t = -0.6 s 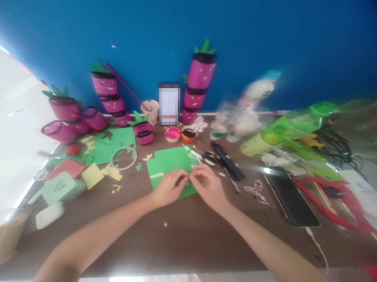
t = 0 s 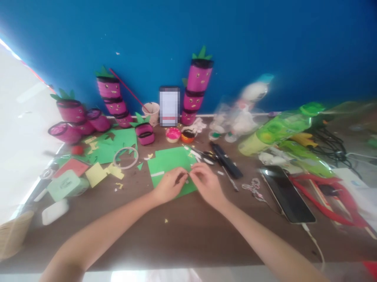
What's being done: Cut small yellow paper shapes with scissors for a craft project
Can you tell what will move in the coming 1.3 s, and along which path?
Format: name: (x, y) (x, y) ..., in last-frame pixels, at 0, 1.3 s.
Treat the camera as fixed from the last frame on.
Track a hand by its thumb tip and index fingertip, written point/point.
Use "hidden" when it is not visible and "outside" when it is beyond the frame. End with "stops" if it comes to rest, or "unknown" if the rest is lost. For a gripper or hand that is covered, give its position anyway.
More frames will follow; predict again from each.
tiny yellow paper piece: (188, 174) (179, 164)
left hand: (186, 176)/(187, 179) (178, 168)/(179, 166)
right hand: (192, 174)/(191, 175) (199, 166)/(198, 169)

